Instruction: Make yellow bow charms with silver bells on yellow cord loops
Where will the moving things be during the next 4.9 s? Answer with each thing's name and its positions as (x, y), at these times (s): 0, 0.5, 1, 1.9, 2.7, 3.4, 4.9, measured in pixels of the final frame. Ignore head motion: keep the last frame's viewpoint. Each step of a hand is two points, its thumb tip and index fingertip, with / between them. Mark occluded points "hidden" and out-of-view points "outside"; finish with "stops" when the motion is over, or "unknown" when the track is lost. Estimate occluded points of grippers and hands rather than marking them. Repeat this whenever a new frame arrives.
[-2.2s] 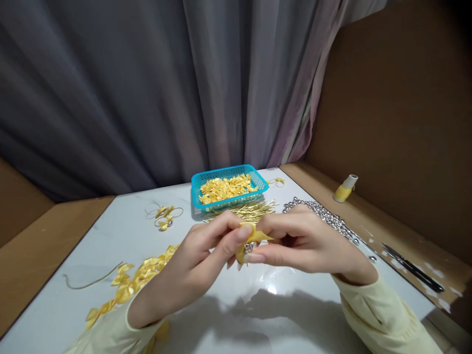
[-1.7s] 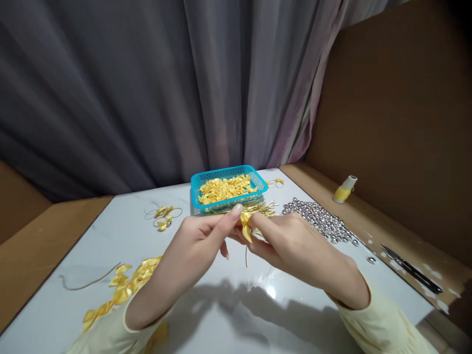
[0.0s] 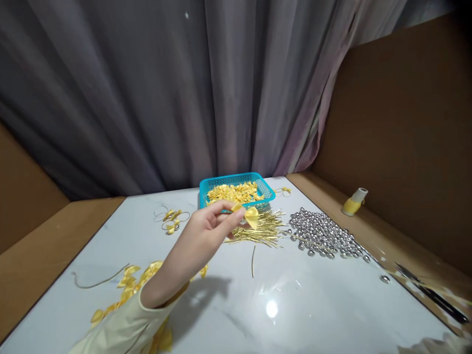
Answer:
yellow ribbon bow with silver bell: (247, 213) (278, 256) (282, 263) (280, 252) (271, 239) (267, 241) (249, 216)
needle with yellow thread: hidden hidden (318, 181) (304, 186) (308, 319) (299, 291) hidden
left hand: (251, 213)/(246, 223) (280, 248)/(280, 262) (283, 254)/(284, 269) (277, 246)/(278, 254) (270, 234)/(269, 240) (266, 238)/(268, 221) (246, 215)/(242, 218)

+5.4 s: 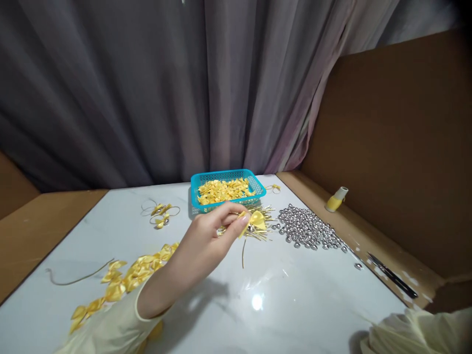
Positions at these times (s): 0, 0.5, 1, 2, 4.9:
yellow ribbon bow with silver bell: (253, 221) (260, 229) (261, 230) (275, 258) (271, 252)
needle with yellow thread: hidden (333, 303) (269, 269) (321, 118) hidden
left hand: (251, 216)/(251, 221) (256, 227)/(257, 228) (258, 227)/(260, 228) (270, 251)/(277, 259) (267, 247)/(274, 250)

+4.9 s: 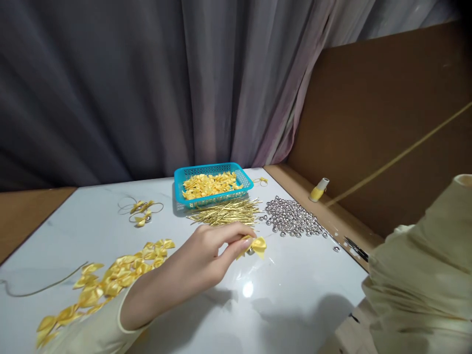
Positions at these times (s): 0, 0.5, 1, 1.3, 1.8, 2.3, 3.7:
yellow ribbon bow with silver bell: (254, 246) (251, 238) (250, 234) (251, 234) (250, 234) (214, 248) (216, 237)
gold cord piece: (230, 253) (230, 253) (230, 253) (230, 253) (230, 253) (230, 253) (208, 239)
needle with yellow thread: hidden hidden (284, 313) (247, 292) (257, 289) (246, 295) (228, 279)
left hand: (249, 241)/(257, 243) (247, 233)/(250, 238) (247, 231)/(251, 234) (249, 230)/(254, 232) (247, 228)/(251, 230) (217, 240)/(216, 250) (212, 240)/(219, 227)

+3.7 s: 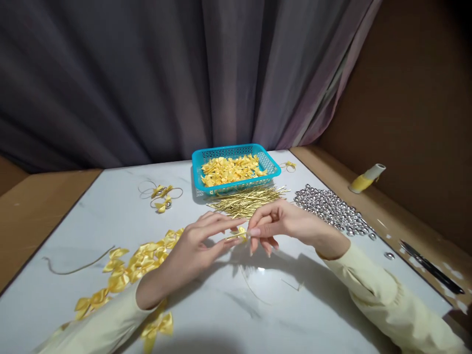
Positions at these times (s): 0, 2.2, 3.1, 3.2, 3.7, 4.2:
gold cord piece: (234, 237) (254, 308) (249, 269) stops
left hand: (238, 238)/(246, 221) (260, 334)/(254, 345) (249, 271)/(248, 301) (249, 270)/(245, 300) (251, 277)/(251, 293) (250, 274)/(249, 297)
right hand: (248, 233)/(252, 238) (266, 316)/(271, 326) (254, 271)/(256, 283) (253, 266)/(257, 280) (252, 260)/(263, 281) (253, 267)/(261, 286)

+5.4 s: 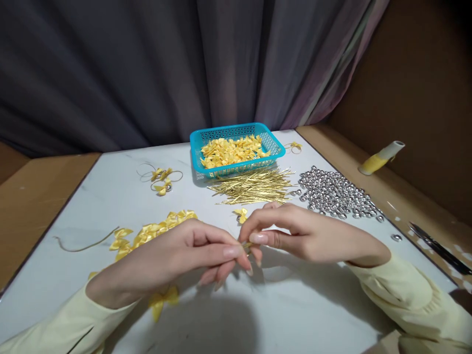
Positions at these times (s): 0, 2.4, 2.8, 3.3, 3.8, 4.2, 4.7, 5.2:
yellow ribbon bow with silver bell: (240, 215) hidden (250, 207) (266, 202) (275, 203) (279, 204) (278, 208) (277, 215)
gold cord piece: (248, 246) (270, 233) (275, 231) (281, 227) (285, 225) (289, 228) (287, 241) (288, 241)
right hand: (252, 241)/(243, 254) (270, 225)/(271, 238) (275, 223)/(272, 230) (274, 218)/(270, 221) (278, 212)/(280, 223) (281, 214)/(280, 226) (284, 216)/(281, 231) (284, 215)/(283, 232)

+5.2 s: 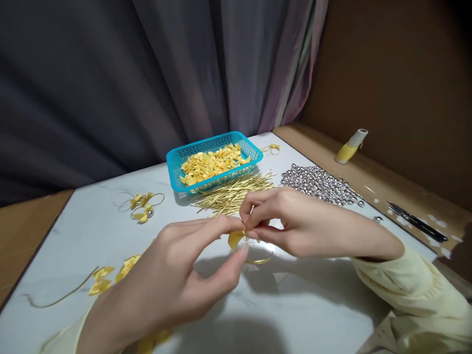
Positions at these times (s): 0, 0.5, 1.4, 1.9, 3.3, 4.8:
yellow ribbon bow with silver bell: (237, 238) (242, 250) hidden hidden (248, 247) (244, 257)
gold cord piece: (258, 260) (264, 264) (257, 267) (253, 261) (258, 269) (255, 274)
left hand: (242, 249)/(247, 232) (241, 250)/(247, 243) (229, 247)/(241, 260) (239, 243)/(242, 248) (240, 248)/(245, 260) (244, 251)/(237, 255)
right hand: (255, 232)/(255, 250) (258, 244)/(256, 261) (263, 245)/(260, 264) (260, 239)/(254, 255) (265, 242)/(256, 253) (257, 258)/(266, 266)

